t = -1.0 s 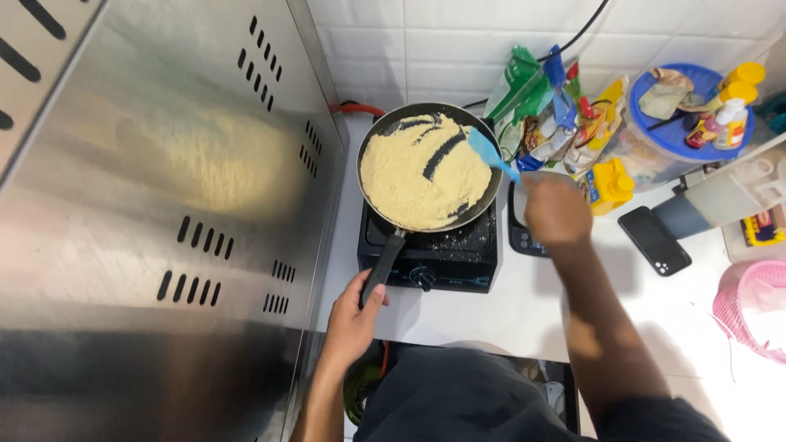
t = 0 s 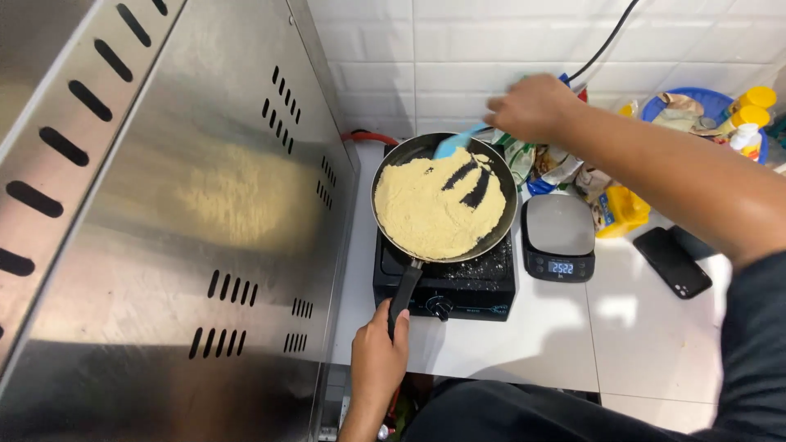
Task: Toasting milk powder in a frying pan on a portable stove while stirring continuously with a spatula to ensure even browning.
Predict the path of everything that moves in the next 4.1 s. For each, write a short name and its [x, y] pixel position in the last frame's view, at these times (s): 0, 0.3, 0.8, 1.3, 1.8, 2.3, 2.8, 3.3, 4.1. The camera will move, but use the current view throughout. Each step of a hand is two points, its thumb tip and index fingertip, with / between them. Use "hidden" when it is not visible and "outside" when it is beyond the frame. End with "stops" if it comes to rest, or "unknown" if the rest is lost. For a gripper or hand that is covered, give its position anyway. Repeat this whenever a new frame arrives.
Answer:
black frying pan with milk powder: [443, 199] [444, 198] [445, 198] [440, 199] [438, 198] [444, 200] [448, 196] [445, 218] [428, 199]
blue silicone spatula: [467, 136] [514, 198] [495, 219] [428, 140] [376, 221] [465, 245] [508, 201] [570, 199] [547, 213]
left hand: [404, 314]/[398, 305] [407, 314]/[401, 305] [408, 315]/[401, 306] [409, 314]/[401, 304] [409, 314]/[400, 307] [408, 314]/[405, 316] [411, 313]/[408, 315] [437, 338]/[430, 343] [421, 332]/[419, 325]
right hand: [507, 123]/[501, 119] [553, 205]/[563, 215] [553, 226]/[535, 214] [437, 107]/[443, 125] [405, 216]/[417, 223] [496, 237]/[520, 248] [579, 184]/[545, 181] [617, 230]/[612, 210] [588, 262]/[581, 234]

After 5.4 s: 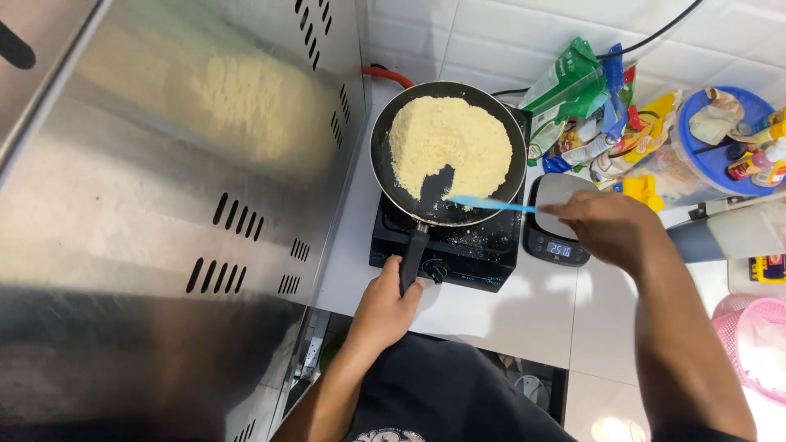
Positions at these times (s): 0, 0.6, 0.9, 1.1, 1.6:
blue silicone spatula: [504, 206] [495, 147] [497, 177] [516, 147] [492, 183]
right hand: [564, 211]/[541, 207] [530, 176]/[511, 163] [546, 203]/[525, 190] [546, 184]/[533, 174] [539, 212]/[524, 201]

